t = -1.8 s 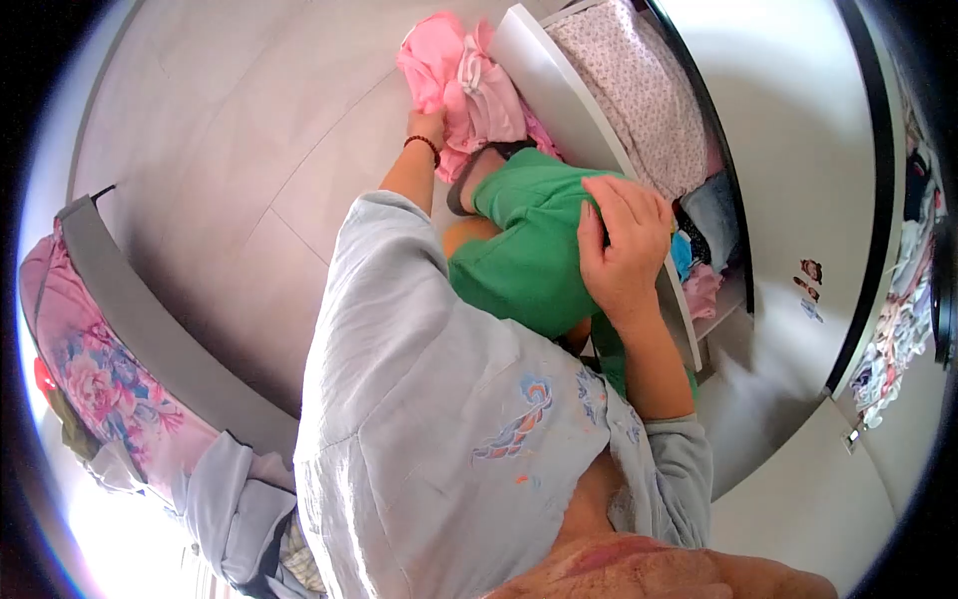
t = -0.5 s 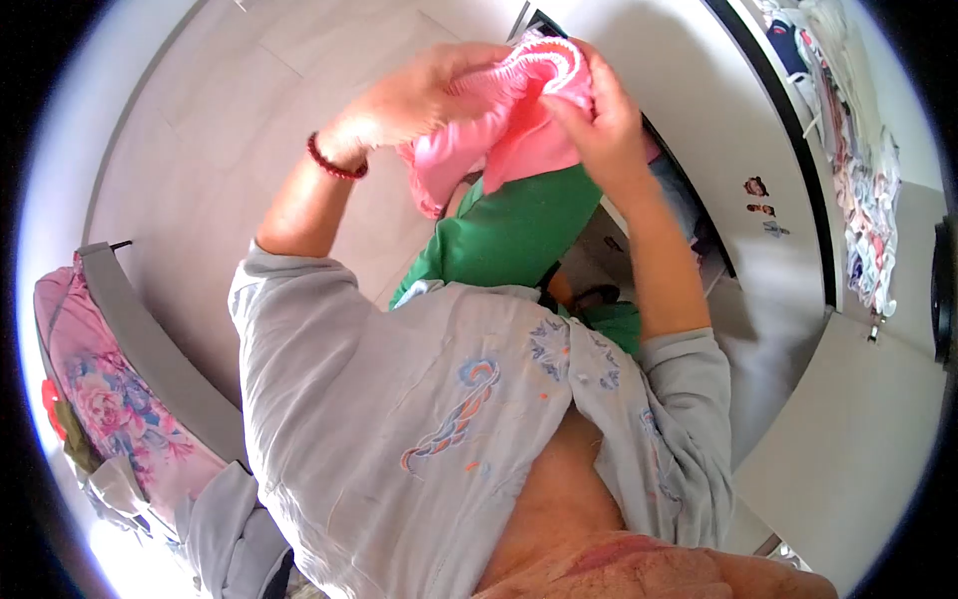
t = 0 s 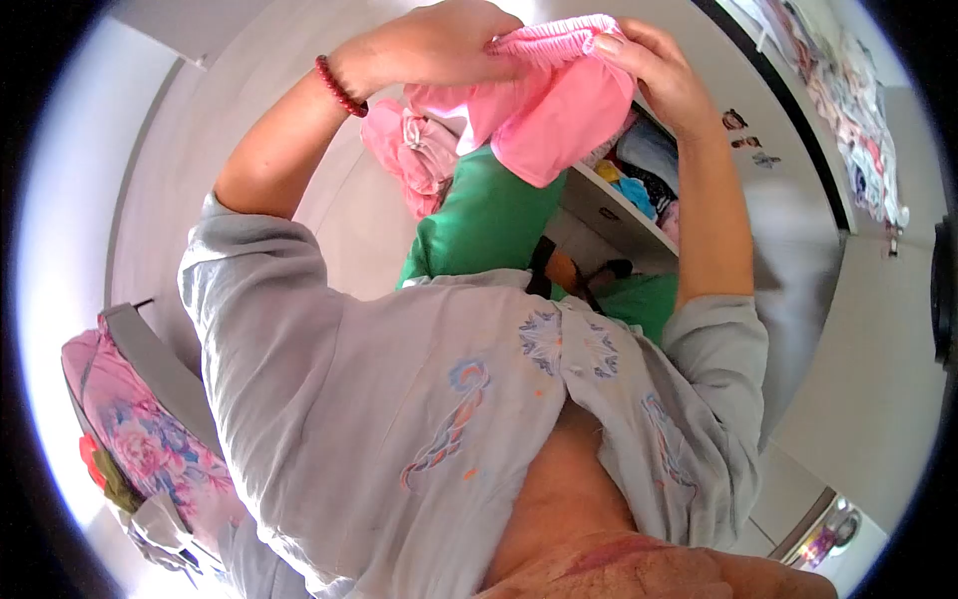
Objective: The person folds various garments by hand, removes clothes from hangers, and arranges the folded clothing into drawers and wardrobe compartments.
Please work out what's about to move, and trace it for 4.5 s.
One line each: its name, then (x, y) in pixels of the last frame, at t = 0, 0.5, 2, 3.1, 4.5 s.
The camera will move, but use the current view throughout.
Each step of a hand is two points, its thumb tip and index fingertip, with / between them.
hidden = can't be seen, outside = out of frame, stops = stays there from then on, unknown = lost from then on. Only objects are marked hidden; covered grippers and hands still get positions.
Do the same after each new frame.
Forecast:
pink shorts with elastic waistband: (539, 96) hidden (614, 227) (696, 218) (684, 222)

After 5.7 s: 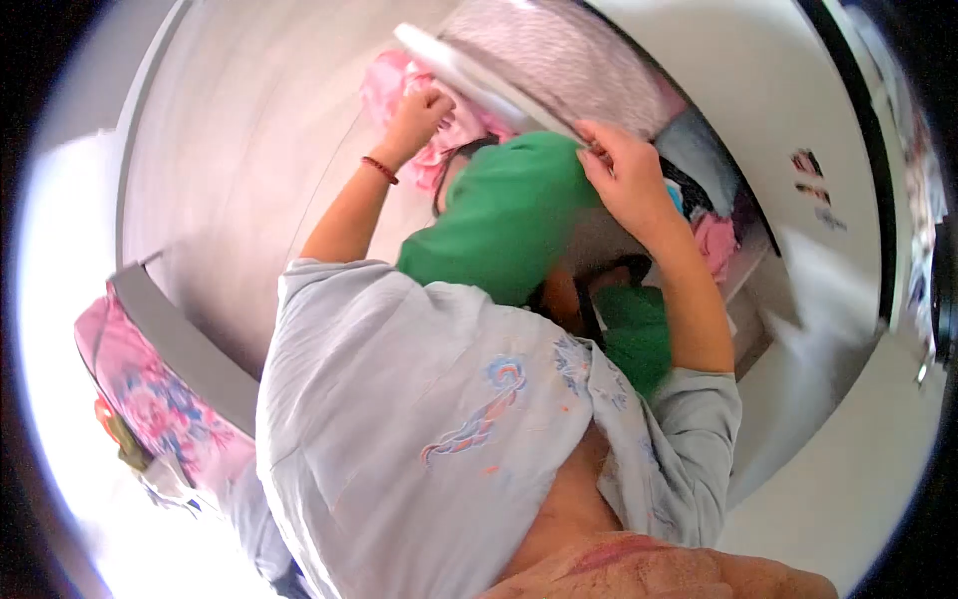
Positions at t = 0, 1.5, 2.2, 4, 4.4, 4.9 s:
pink top with bunny and strawberry print: (404, 93) (270, 150) (318, 33) outside outside outside
left hand: (456, 100)/(456, 107) (313, 217)/(316, 205) (222, 78)/(265, 20) unknown
right hand: (586, 153)/(581, 122) (337, 96)/(327, 112) outside unknown

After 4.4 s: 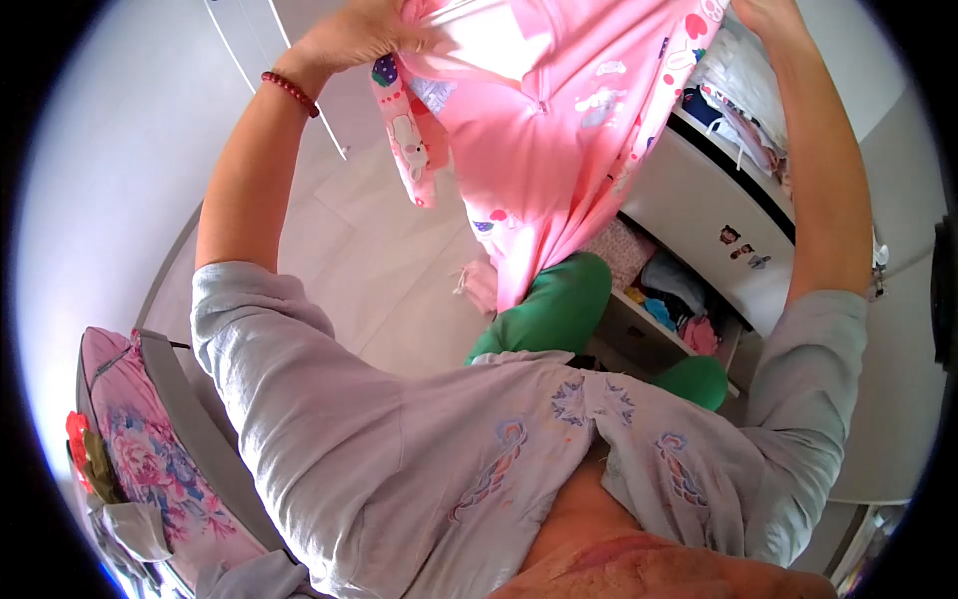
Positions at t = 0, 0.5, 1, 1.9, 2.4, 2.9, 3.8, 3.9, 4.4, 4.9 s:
pink top with bunny and strawberry print: (546, 120) (549, 131) (552, 141) hidden hidden (499, 148) (545, 136) (540, 143) (519, 140) (479, 141)

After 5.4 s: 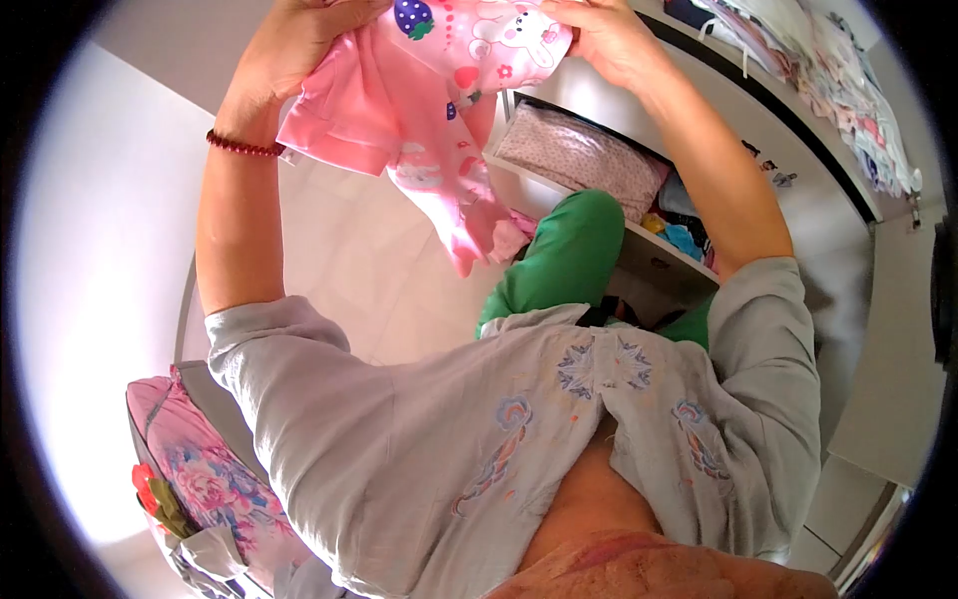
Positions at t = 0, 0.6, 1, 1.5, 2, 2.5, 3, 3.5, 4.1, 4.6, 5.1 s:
pink top with bunny and strawberry print: (427, 97) (482, 122) (507, 211) (480, 219) (429, 120) (411, 173) (536, 285) (468, 309) (444, 306) (507, 262) (490, 189)
left hand: (393, 7)/outside (418, 38)/(458, 20) (406, 120)/(462, 158) (363, 135)/(439, 155) (342, 36)/(350, 11) (356, 86)/(366, 54) (549, 168)/(566, 135) (528, 253)/(545, 221) (451, 282)/(477, 247) (450, 272)/(483, 249) (423, 170)/(440, 177)
right hand: (546, 3)/(535, 4) (493, 272)/(485, 268) (579, 207)/(577, 203) (549, 232)/(540, 231) (571, 36)/(563, 36) (583, 9)/(580, 15) (604, 132)/(587, 136) (560, 256)/(543, 177) (552, 335)/(523, 322) (533, 195)/(512, 205) (485, 69)/(462, 84)

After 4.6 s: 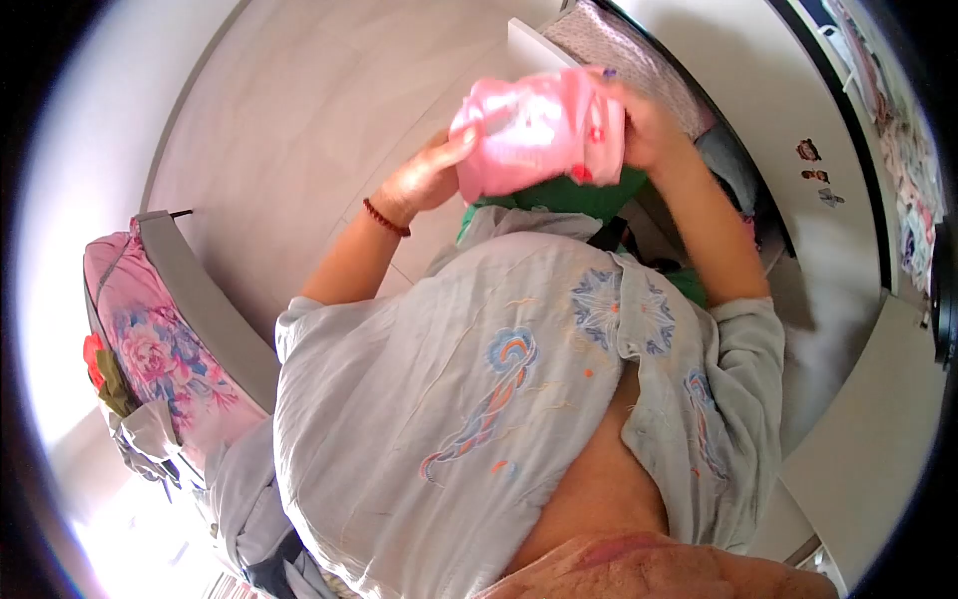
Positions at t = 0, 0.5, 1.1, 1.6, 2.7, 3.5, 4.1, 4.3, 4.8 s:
pink top with bunny and strawberry print: (539, 135) (561, 35) (555, 194) (541, 192) (574, 19) outside outside (692, 25) (620, 133)
left hand: (470, 122)/(512, 112) outside/(499, 4) (494, 233)/(507, 224) (469, 226)/(475, 170) outside outside outside outside (589, 103)/(595, 101)
right hand: (594, 72)/(561, 77) outside (609, 214)/(604, 206) (606, 236)/(576, 201) (635, 43)/(623, 11) (775, 8)/outside outside (771, 74)/(751, 51) (674, 175)/(671, 142)

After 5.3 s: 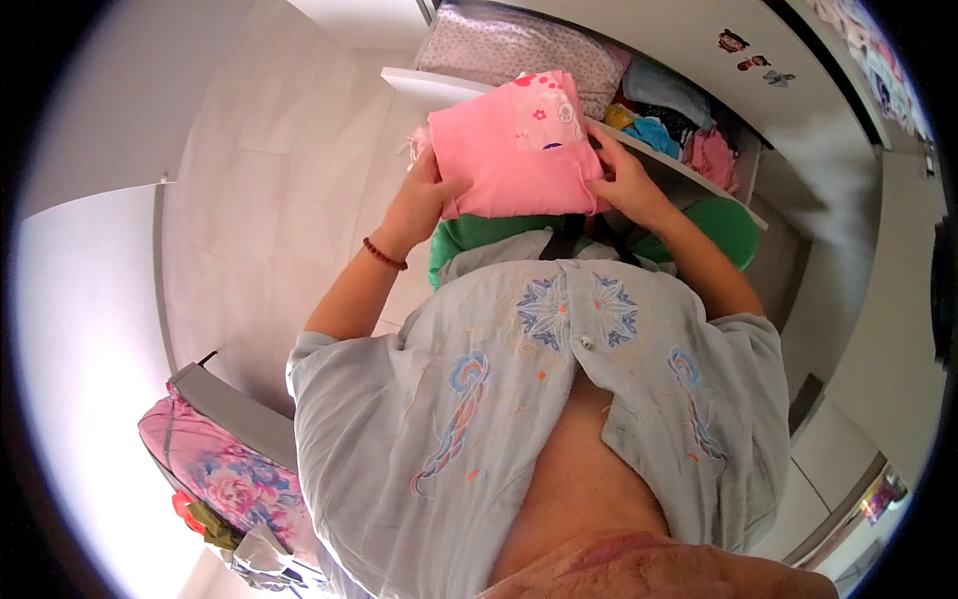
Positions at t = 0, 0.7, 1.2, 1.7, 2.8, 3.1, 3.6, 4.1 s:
pink top with bunny and strawberry print: (512, 150) (519, 152) (535, 140) (622, 58) (658, 42) (647, 51) (644, 81) (782, 35)
white drawer with cartoon stickers: (659, 22) (659, 22) (659, 22) outside (706, 47) (678, 42) (684, 70) (845, 117)
left hand: (470, 167)/(466, 133) (430, 212)/(429, 186) (532, 179)/(551, 143) outside (615, 11)/outside (604, 29)/outside (589, 48)/(645, 15) (835, 8)/(835, 11)
right hand: (586, 176)/(583, 125) (611, 192)/(608, 181) (680, 55)/(680, 33) outside (691, 35)/(704, 4) (683, 44)/(695, 11) (682, 102)/(712, 41) (828, 31)/outside

